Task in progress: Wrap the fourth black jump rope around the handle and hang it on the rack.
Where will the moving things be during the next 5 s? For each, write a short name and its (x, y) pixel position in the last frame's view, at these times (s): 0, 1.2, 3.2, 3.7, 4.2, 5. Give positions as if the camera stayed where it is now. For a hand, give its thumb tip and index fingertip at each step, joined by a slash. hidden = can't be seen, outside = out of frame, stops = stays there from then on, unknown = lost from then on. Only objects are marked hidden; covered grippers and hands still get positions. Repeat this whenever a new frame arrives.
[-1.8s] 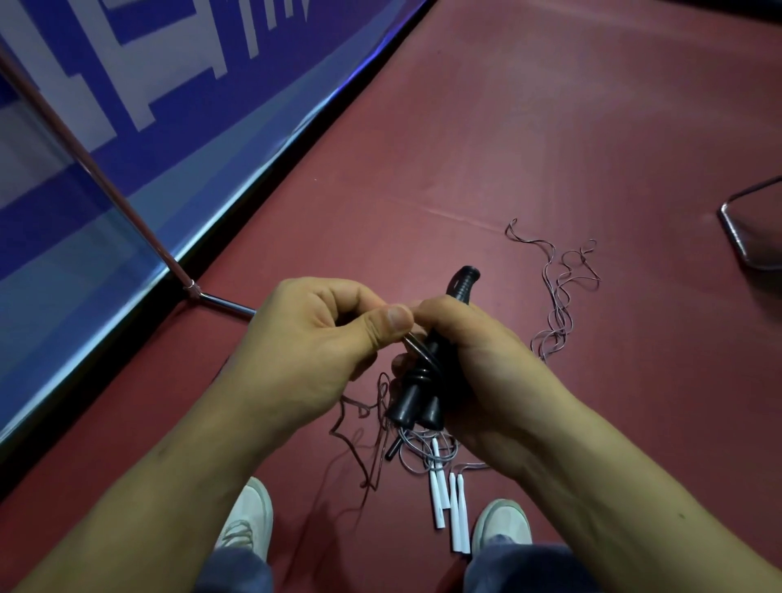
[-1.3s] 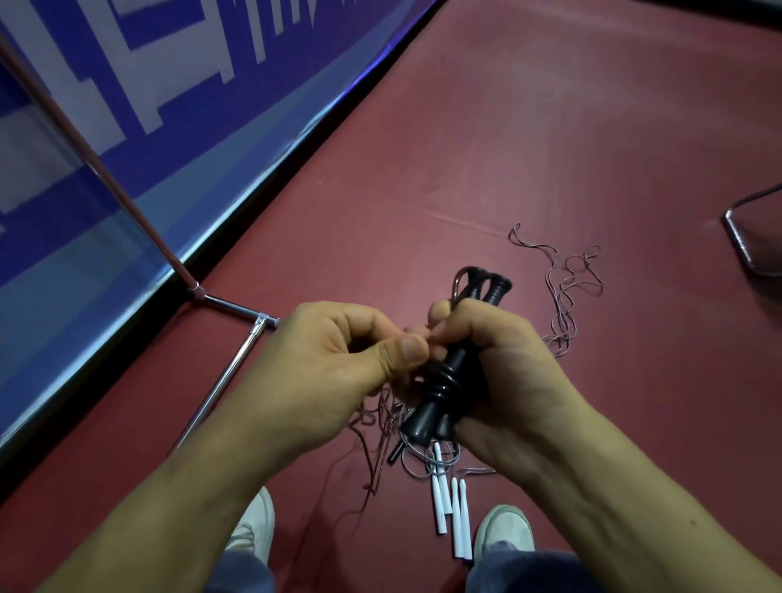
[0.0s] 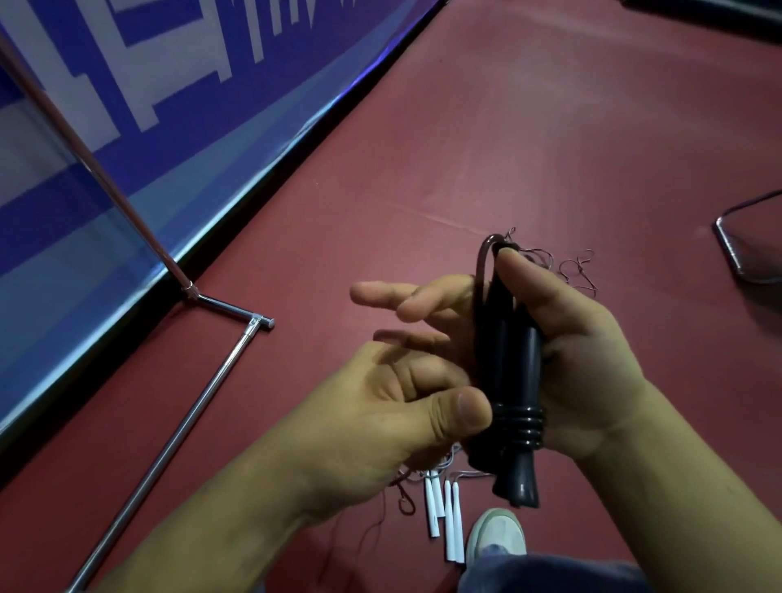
black jump rope: (508, 373) (419, 329) (420, 314) (429, 336) (439, 357) (466, 391)
left hand: (499, 388)/(475, 426) (421, 356)/(407, 368) (392, 339)/(401, 351) unknown
right hand: (478, 256)/(395, 313) (400, 373)/(379, 325) (441, 300)/(398, 308) unknown

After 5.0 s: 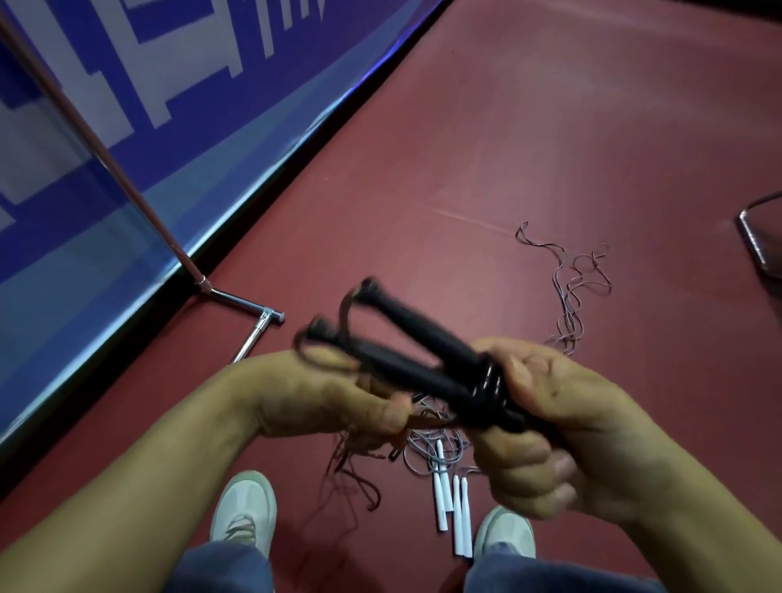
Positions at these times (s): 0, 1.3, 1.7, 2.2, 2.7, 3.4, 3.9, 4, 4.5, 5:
black jump rope: (470, 385) (416, 393) (450, 330) (449, 329) (440, 312) (435, 323) (440, 312) (441, 314) (442, 319) (444, 324)
left hand: (403, 435)/(398, 434) (399, 374)/(401, 376) (425, 347)/(419, 383) (423, 354)/(409, 368) (425, 328)/(418, 307) (426, 341)/(425, 341) (424, 318)/(416, 316) (424, 319)/(415, 314) (428, 331)/(426, 314) (428, 330)/(427, 315)
right hand: (486, 375)/(453, 384) (425, 407)/(434, 418) (460, 336)/(438, 344) (465, 340)/(436, 353) (451, 319)/(436, 327) (439, 332)/(423, 358) (448, 318)/(435, 339) (445, 317)/(405, 338) (449, 313)/(428, 325) (446, 311)/(435, 338)

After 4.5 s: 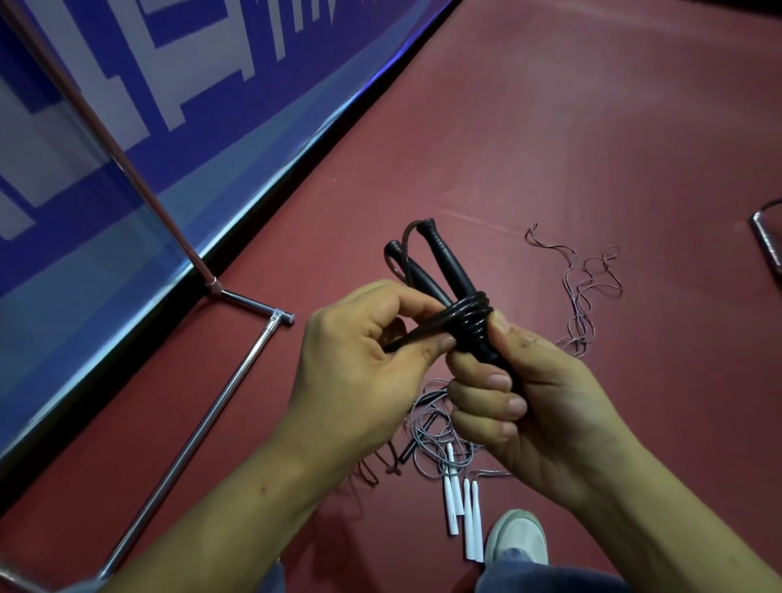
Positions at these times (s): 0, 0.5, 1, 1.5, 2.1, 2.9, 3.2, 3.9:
black jump rope: (468, 322) (469, 326) (478, 333) (469, 320) (481, 338) (431, 432) (446, 384) (469, 331)
left hand: (452, 334)/(452, 317) (452, 332)/(453, 318) (461, 356)/(469, 351) (446, 338)/(439, 353) (440, 366)/(451, 376) (432, 402)/(434, 403) (426, 372)/(428, 375) (446, 335)/(436, 358)
right hand: (477, 316)/(453, 328) (472, 313)/(461, 341) (481, 326)/(473, 332) (482, 322)/(460, 320) (493, 333)/(459, 344) (431, 447)/(449, 459) (434, 391)/(442, 388) (475, 348)/(454, 336)

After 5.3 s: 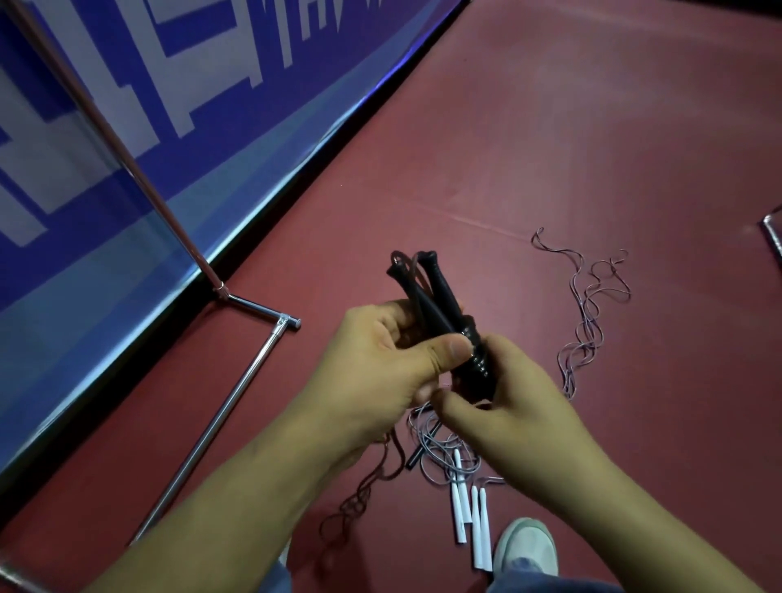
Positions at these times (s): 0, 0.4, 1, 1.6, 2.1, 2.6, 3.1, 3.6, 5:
black jump rope: (459, 345) (472, 347) (464, 346) (451, 358) (459, 346) (457, 354) (466, 359) stops
left hand: (465, 345)/(467, 327) (459, 367)/(471, 331) (453, 349)/(469, 339) (434, 353)/(448, 353) (447, 340)/(460, 346) (442, 335)/(457, 334) (441, 335)/(453, 317) (448, 338)/(444, 317) (439, 333)/(459, 313)
right hand: (431, 396)/(444, 369) (435, 393)/(466, 413) (448, 365)/(412, 408) (411, 386)/(427, 394) (424, 382)/(408, 405) (417, 387)/(441, 339) (438, 422)/(412, 335) (416, 382)/(436, 355) (453, 345)/(405, 381)

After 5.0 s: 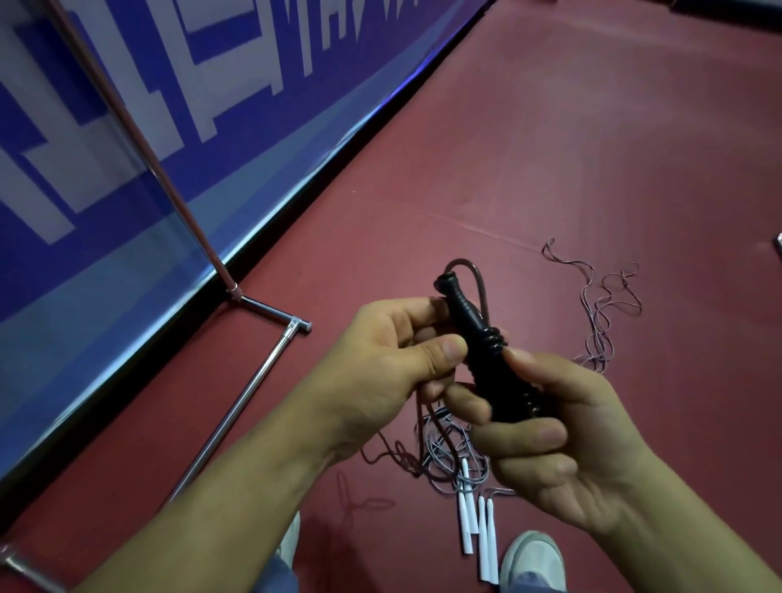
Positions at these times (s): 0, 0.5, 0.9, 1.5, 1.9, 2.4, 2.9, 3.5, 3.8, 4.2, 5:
black jump rope: (494, 369) (484, 382) (489, 381) (496, 379) (504, 371) (495, 376) (491, 360) (480, 374) (500, 360) (504, 358) (467, 371)
left hand: (467, 342)/(485, 323) (479, 350)/(474, 328) (464, 358)/(470, 325) (467, 361)/(486, 322) (465, 340)/(492, 318) (480, 348)/(480, 331) (477, 352)/(475, 311) (462, 353)/(471, 329) (481, 354)/(497, 314) (477, 351)/(478, 331) (452, 344)/(461, 330)
right hand: (482, 354)/(434, 387) (478, 330)/(445, 400) (487, 337)/(454, 387) (495, 333)/(455, 375) (516, 317)/(487, 368) (489, 317)/(433, 360) (436, 388)/(467, 393) (432, 404)/(461, 379) (451, 373)/(475, 362) (454, 362)/(504, 342) (441, 370)/(438, 369)

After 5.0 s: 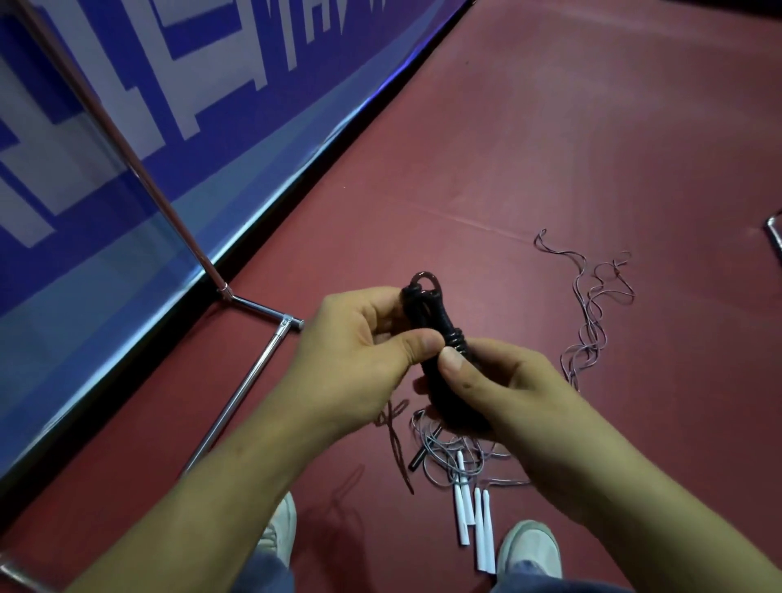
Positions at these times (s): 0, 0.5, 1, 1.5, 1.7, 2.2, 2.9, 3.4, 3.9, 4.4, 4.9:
black jump rope: (448, 364) (467, 365) (442, 366) (473, 368) (480, 369) (473, 363) (462, 372) (486, 370) (470, 367) (457, 359) (478, 361)
left hand: (434, 337)/(442, 322) (440, 352)/(453, 325) (432, 335)/(433, 329) (449, 342)/(461, 325) (462, 343)/(480, 335) (450, 334)/(465, 322) (458, 337)/(450, 335) (464, 341)/(482, 335) (458, 329)/(472, 317) (432, 326)/(442, 315) (438, 317)/(452, 313)
right hand: (421, 364)/(420, 363) (439, 422)/(462, 402) (409, 400)/(425, 380) (451, 414)/(470, 407) (464, 406)/(464, 409) (428, 382)/(444, 390) (420, 394)/(438, 393) (456, 415)/(487, 415) (421, 388)/(458, 385) (424, 365)/(442, 370) (437, 394)/(464, 381)

